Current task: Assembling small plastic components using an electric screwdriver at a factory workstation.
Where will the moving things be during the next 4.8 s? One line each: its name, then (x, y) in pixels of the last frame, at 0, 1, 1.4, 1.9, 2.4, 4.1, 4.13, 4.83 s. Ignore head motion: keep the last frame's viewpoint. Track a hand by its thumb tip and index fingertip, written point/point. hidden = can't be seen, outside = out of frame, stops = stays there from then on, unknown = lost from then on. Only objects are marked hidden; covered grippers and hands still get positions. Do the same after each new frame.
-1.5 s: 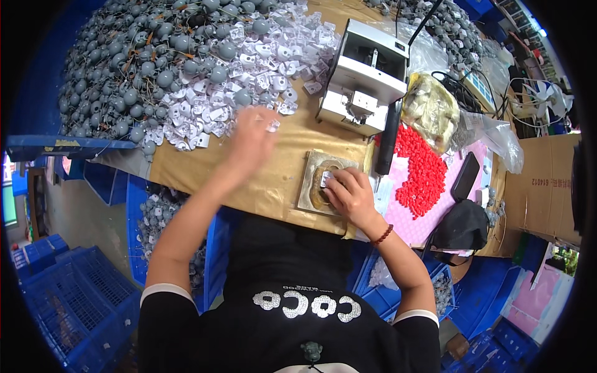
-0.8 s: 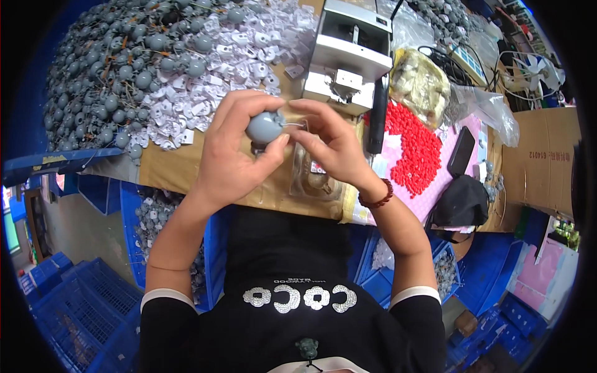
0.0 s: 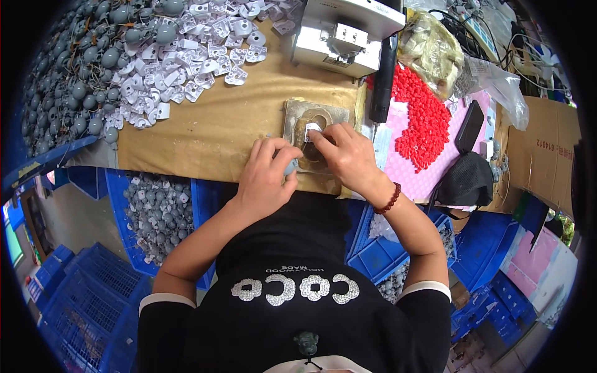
black electric screwdriver: (384, 76) (384, 76) (384, 76) (384, 76) (384, 71) (406, 98) (406, 99) (386, 135)
grey plastic balls on cord: (291, 167) (364, 141) (328, 128) (319, 122) (321, 123) (317, 128) (317, 129) hidden
left hand: (290, 171)/(296, 154) (297, 155)/(311, 134) (302, 157)/(311, 136) (304, 147)/(311, 130) (310, 138)/(320, 120) (312, 140)/(319, 122) (312, 140)/(318, 122) (310, 143)/(314, 124)
right hand: (326, 149)/(312, 133) (355, 141)/(359, 130) (331, 136)/(325, 109) (317, 133)/(326, 112) (376, 66)/(398, 52) (336, 109)/(368, 58) (336, 110)/(369, 59) (313, 141)/(338, 105)

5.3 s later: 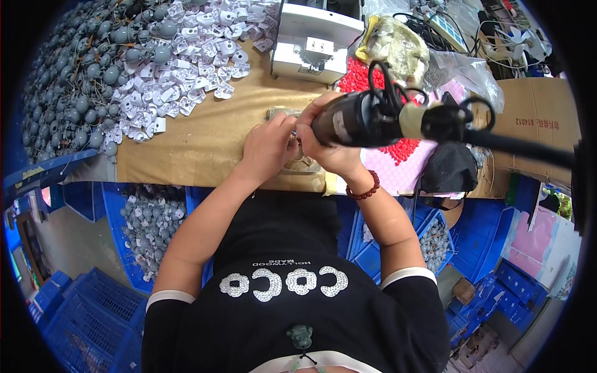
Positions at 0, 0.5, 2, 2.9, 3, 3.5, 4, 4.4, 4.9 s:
black electric screwdriver: (353, 121) (364, 72) (352, 77) stops
left hand: (294, 142)/(294, 127) (293, 142)/(294, 123) (222, 105)/(228, 96) (293, 149)/(303, 131) (292, 146)/(301, 123) outside outside (289, 139)/(289, 138) (284, 166)/(283, 158)
right hand: (295, 133)/(309, 104) (365, 72)/(372, 65) (371, 103)/(369, 98) (314, 137)/(315, 131) (305, 144)/(305, 138) (299, 152)/(295, 142) (315, 105)/(318, 81) (304, 137)/(300, 127) (304, 151)/(298, 138)

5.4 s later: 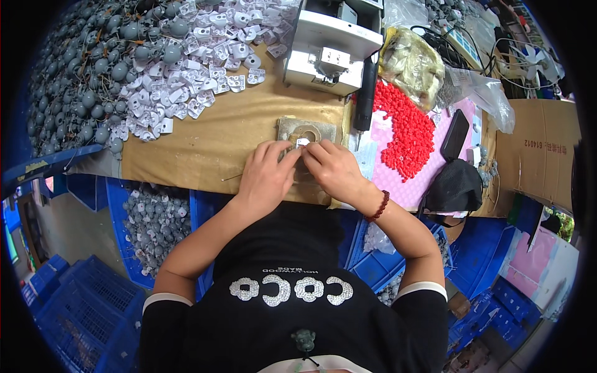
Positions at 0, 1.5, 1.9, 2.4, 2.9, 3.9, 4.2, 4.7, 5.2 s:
black electric screwdriver: (367, 90) (367, 90) (367, 90) (368, 88) (422, 39) (362, 14) (381, 73) (376, 103) (371, 113)
grey plastic balls on cord: (285, 156) (310, 141) (313, 137) (310, 137) stops
left hand: (290, 172)/(297, 154) (290, 167)/(300, 151) (301, 159)/(311, 137) (301, 153)/(308, 137) stops
right hand: (313, 169)/(308, 157) (312, 151)/(308, 129) (318, 139)/(320, 115) (362, 88)/(386, 70) (365, 28)/(394, 7) (318, 21)/(331, 14) (328, 90)/(349, 46) (317, 117)/(340, 85) (315, 129)/(335, 90)

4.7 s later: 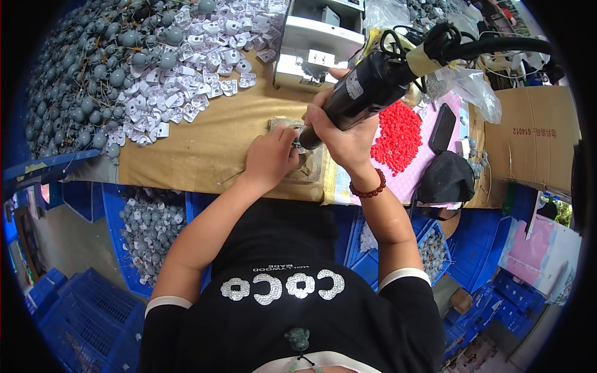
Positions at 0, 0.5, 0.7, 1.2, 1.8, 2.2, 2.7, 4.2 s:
black electric screwdriver: (359, 95) (355, 103) (366, 127) (363, 145) (381, 111) (377, 115) (392, 99) (377, 83)
small white plastic plate: hidden hidden hidden hidden (299, 149) (294, 152) (288, 155) hidden
left hand: (293, 151)/(295, 136) (294, 151)/(297, 135) (293, 152)/(295, 137) (294, 152)/(295, 137) (294, 153)/(296, 134) (291, 156)/(295, 142) (284, 162)/(290, 140) (332, 43)/(310, 24)
right hand: (306, 111)/(326, 81) (305, 123)/(321, 86) (309, 137)/(324, 110) (309, 146)/(324, 124) (349, 95)/(389, 81) (348, 99)/(389, 87) (388, 87)/(393, 84) (329, 120)/(327, 116)

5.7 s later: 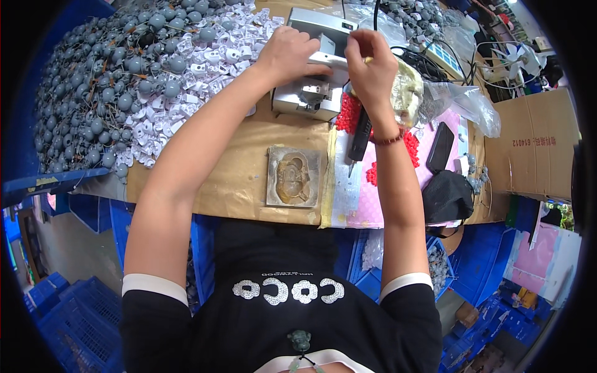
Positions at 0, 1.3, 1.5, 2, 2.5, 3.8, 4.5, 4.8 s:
grey plastic balls on cord: hidden hidden hidden hidden hidden (265, 184) (281, 185) (280, 170)
small white plastic plate: hidden (297, 183) (296, 175) (291, 172) stops
left hand: (329, 73)/(307, 53) (294, 187)/(297, 175) (293, 182)/(297, 167) (265, 142)/(269, 122) (208, 38)/(212, 25) (272, 191)/(275, 169) (288, 193)/(283, 173) (280, 185)/(290, 172)
right hand: (348, 44)/(350, 39) (383, 136)/(384, 128) (332, 159)/(332, 151) (299, 185)/(295, 176) (309, 169)/(308, 155) (296, 175)/(290, 162) (303, 190)/(296, 178) (305, 193)/(300, 181)

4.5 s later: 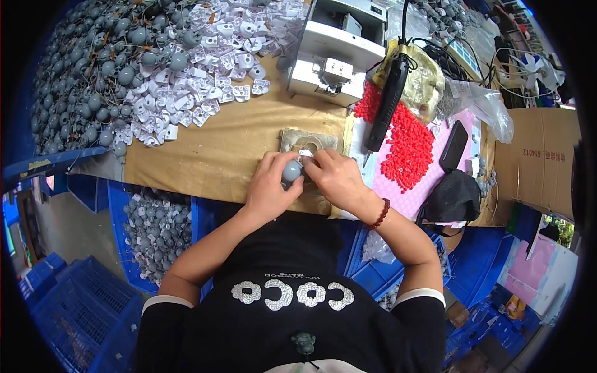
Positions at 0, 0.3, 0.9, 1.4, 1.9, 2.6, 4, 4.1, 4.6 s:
black electric screwdriver: (388, 103) (388, 103) (388, 103) (388, 103) (388, 103) (388, 103) (362, 22) (369, 38) (390, 122)
grey plastic balls on cord: (292, 171) (292, 155) (291, 159) (344, 154) (314, 152) (317, 147) (312, 149) stops
left hand: (299, 180)/(296, 158) (291, 171)/(303, 158) (285, 175)/(300, 162) (286, 177)/(300, 164) (290, 175)/(300, 165) (304, 168)/(311, 148) stops
right hand: (315, 177)/(309, 164) (317, 181)/(313, 168) (348, 174)/(343, 162) (337, 165)/(337, 145) (312, 163)/(322, 150) (312, 158)/(323, 126) (330, 27)/(351, 23) (332, 47)/(353, 36) (329, 127)/(361, 88)

